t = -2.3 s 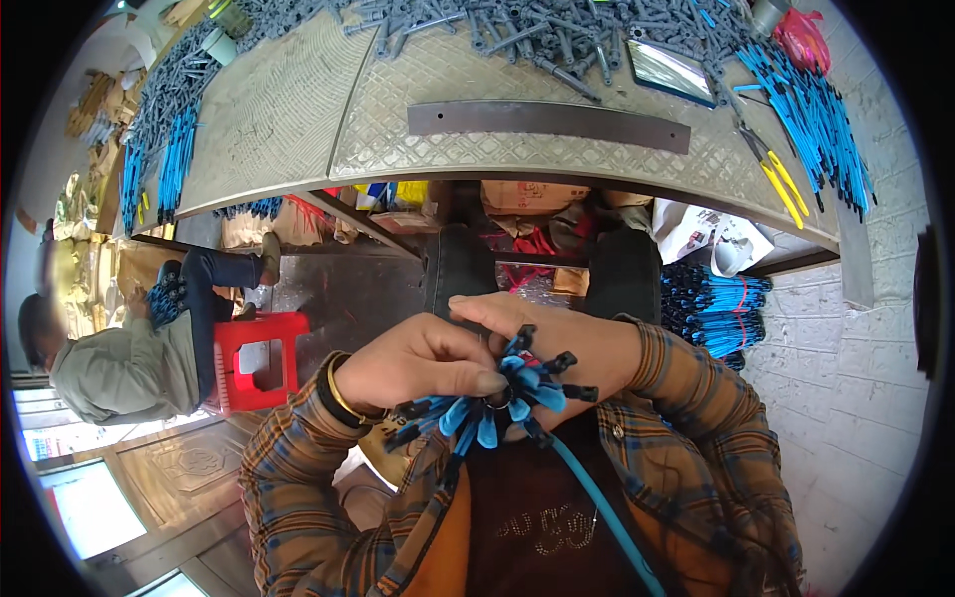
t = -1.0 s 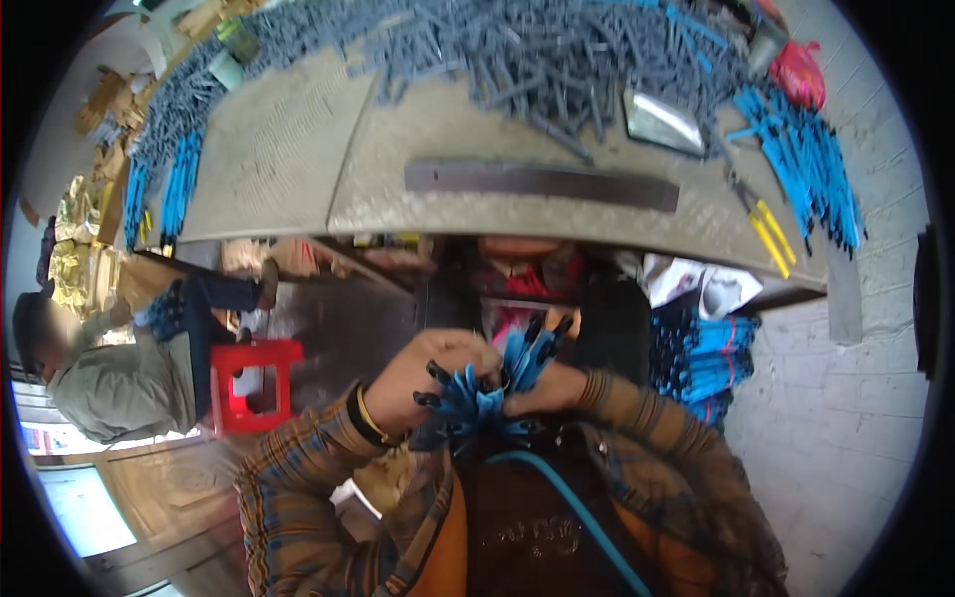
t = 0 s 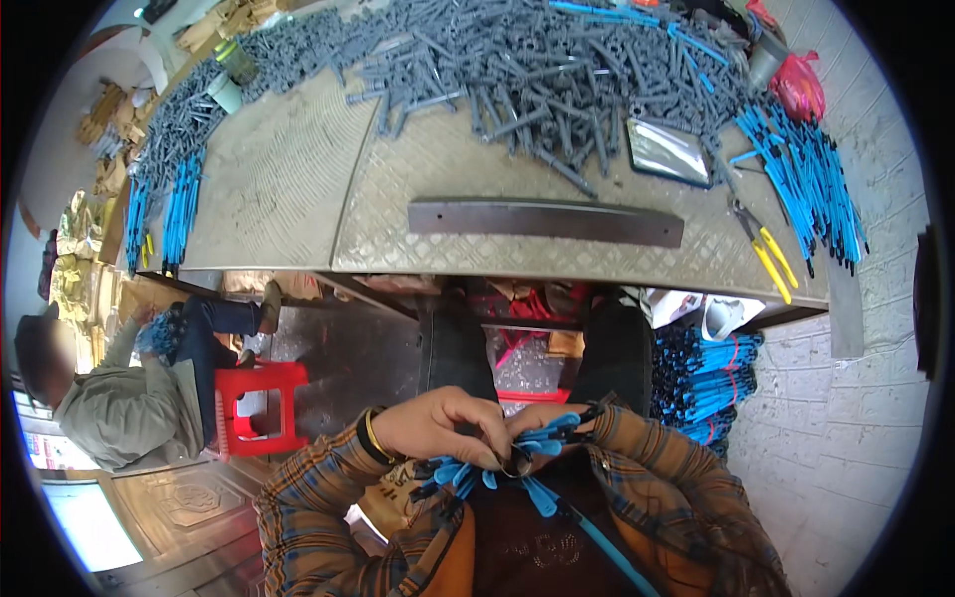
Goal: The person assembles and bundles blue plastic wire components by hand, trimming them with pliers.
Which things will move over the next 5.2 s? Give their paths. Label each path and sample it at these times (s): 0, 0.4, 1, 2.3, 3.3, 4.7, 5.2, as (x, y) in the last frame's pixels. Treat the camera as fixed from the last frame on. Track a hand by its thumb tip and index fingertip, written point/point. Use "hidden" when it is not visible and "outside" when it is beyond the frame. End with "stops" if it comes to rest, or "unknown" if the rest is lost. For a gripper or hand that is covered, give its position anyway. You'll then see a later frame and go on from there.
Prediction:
bundle of blue plastic ribs with black tips: (504, 460) (497, 441) (517, 424) (488, 444) (494, 452) (501, 457) (501, 480)
gray plastic tube with notched hub: hidden hidden hidden (492, 427) (495, 439) (498, 445) (510, 472)
left hand: (490, 466)/(500, 459) (484, 439)/(493, 433) (373, 146)/(381, 136) (478, 427)/(495, 413) (488, 464)/(499, 422) (494, 465)/(497, 432) (499, 489)/(483, 435)
right hand: (519, 473)/(498, 463) (507, 456)/(496, 441) (522, 432)/(514, 430) (501, 451)/(490, 432) (494, 453)/(484, 433) (510, 455)/(497, 439) (516, 478)/(492, 456)

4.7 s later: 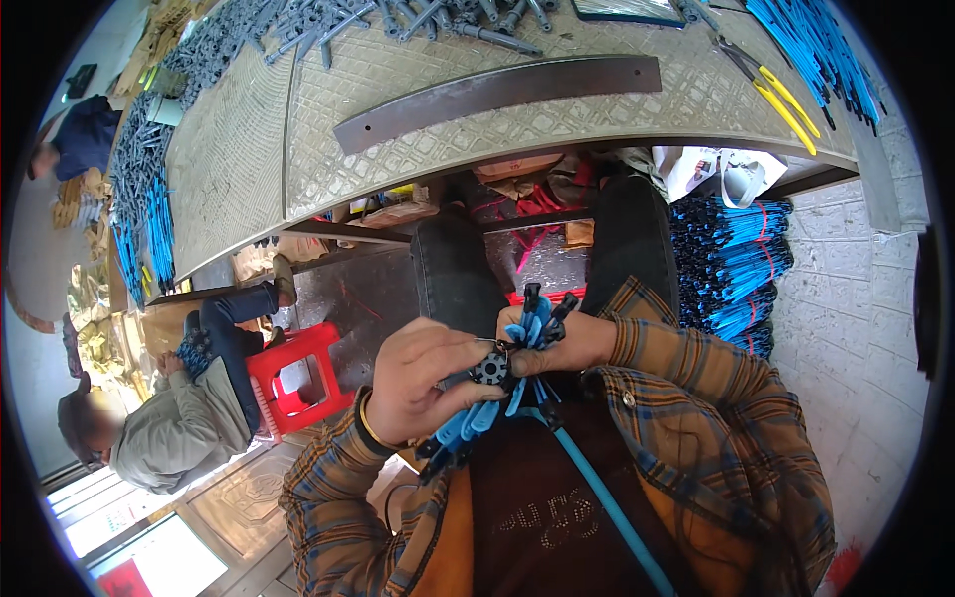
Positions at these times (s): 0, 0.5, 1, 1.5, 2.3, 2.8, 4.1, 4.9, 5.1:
bundle of blue plastic ribs with black tips: (501, 379) (506, 407) (535, 394) (560, 360) (382, 246) (408, 251) (433, 283) (425, 289) (413, 290)
gray plastic tube with notched hub: (491, 367) (515, 395) hidden hidden (389, 248) (416, 258) (430, 280) (413, 288) (401, 292)
left hand: (493, 390)/(485, 352) (501, 419)/(469, 358) (517, 417)/(518, 362) (531, 393)/(533, 347) (412, 271)/(369, 243) (423, 276)/(388, 242) (438, 305)/(434, 260) (448, 285)/(433, 267) (440, 284)/(423, 271)
right hand: (512, 375)/(502, 357) (525, 400)/(499, 378) (554, 384)/(525, 369) (546, 347)/(518, 330) (415, 268)/(413, 243) (447, 288)/(422, 238) (462, 287)/(465, 280) (453, 286)/(457, 268) (460, 291)/(438, 266)

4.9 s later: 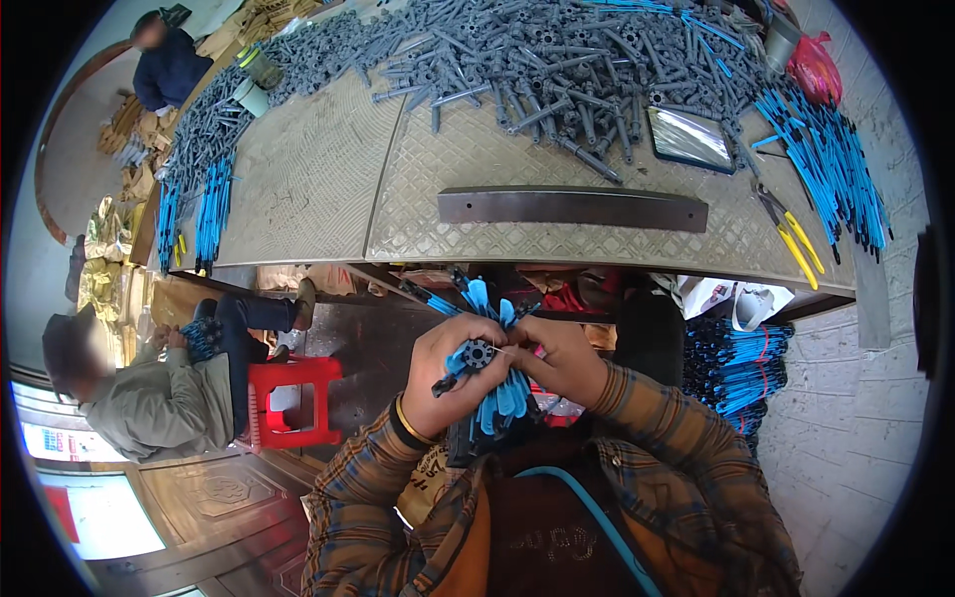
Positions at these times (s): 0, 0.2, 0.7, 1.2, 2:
bundle of blue plastic ribs with black tips: (483, 358) (478, 357) (496, 352) (501, 350) (494, 327)
gray plastic tube with notched hub: (477, 355) (468, 356) (490, 354) (492, 353) (486, 337)
left hand: (507, 360)/(500, 342) (503, 357)/(493, 343) (513, 365)/(503, 344) (520, 367)/(509, 343) (528, 362)/(522, 338)
right hand: (506, 361)/(511, 346) (516, 367)/(504, 342) (532, 360)/(505, 343) (519, 355)/(525, 347) (786, 244)/(800, 231)

